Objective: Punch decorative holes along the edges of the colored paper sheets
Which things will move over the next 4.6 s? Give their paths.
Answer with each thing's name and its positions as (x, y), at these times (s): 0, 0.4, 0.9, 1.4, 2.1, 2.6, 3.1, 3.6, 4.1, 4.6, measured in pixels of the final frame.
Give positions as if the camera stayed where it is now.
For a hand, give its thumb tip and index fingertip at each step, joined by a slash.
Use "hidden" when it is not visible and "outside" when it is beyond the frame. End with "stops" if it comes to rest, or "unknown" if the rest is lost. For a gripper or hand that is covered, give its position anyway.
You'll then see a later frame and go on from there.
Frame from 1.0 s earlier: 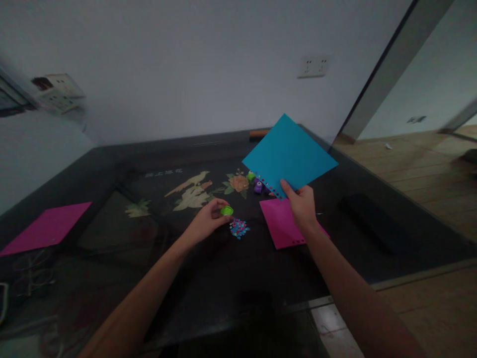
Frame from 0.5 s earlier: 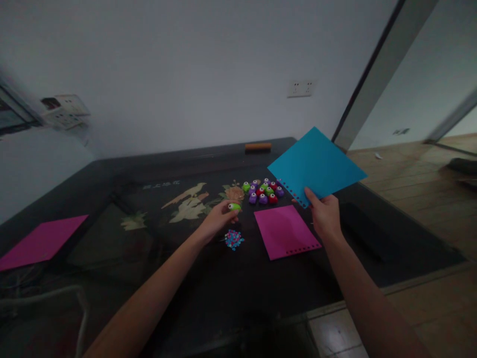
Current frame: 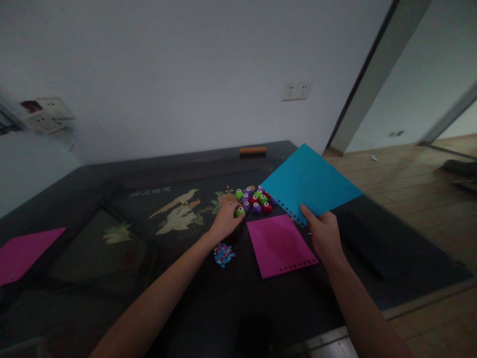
blue paper sheet: (310, 185) (308, 185) (313, 184) (285, 192) (262, 217) (269, 224) (278, 240) (280, 240) stops
left hand: (243, 214)/(244, 209) (244, 211)/(245, 207) (243, 212)/(242, 200) (234, 210)/(240, 210) (243, 236)/(242, 238) (251, 245)/(249, 237) (255, 252)/(258, 244) (262, 266)/(261, 245) (264, 269)/(262, 246) (267, 271)/(264, 248)
right hand: (300, 205)/(300, 205) (300, 207)/(299, 207) (306, 204)/(305, 204) (290, 214)/(289, 209) (286, 221)/(284, 215) (294, 217)/(294, 211) (293, 223)/(292, 219) (296, 225)/(294, 222) stops

